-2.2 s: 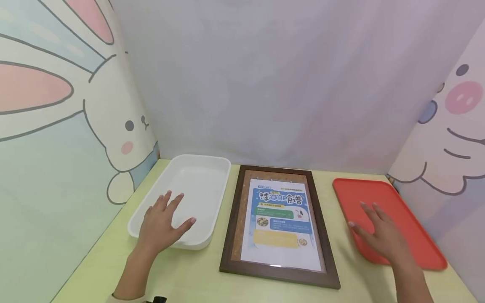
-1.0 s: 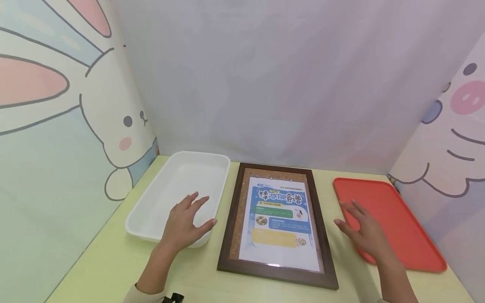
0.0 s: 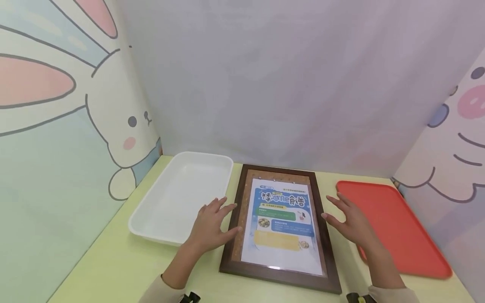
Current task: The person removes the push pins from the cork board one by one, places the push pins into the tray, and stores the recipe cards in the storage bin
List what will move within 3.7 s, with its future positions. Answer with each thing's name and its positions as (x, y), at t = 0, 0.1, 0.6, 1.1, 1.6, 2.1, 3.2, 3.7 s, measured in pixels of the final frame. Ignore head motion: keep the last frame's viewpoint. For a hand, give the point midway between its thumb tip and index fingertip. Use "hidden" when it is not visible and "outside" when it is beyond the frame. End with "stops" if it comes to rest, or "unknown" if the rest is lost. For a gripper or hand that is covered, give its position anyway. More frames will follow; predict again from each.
left hand: (238, 219) (241, 220) (257, 225) (262, 225) (267, 219) (269, 219) (269, 225) (266, 223)
right hand: (329, 209) (326, 207) (318, 201) (312, 199) (304, 191) (295, 189) (284, 181) (283, 181)

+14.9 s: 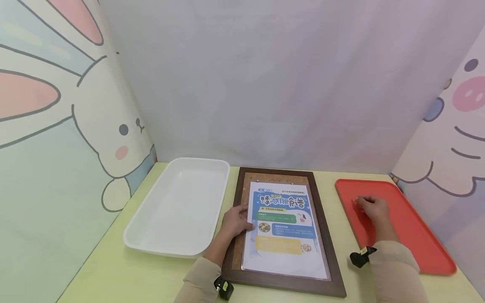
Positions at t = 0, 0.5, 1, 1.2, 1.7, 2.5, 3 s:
right hand: (362, 200) (355, 194) (344, 189) (337, 187) (321, 183) (305, 183) (300, 182)

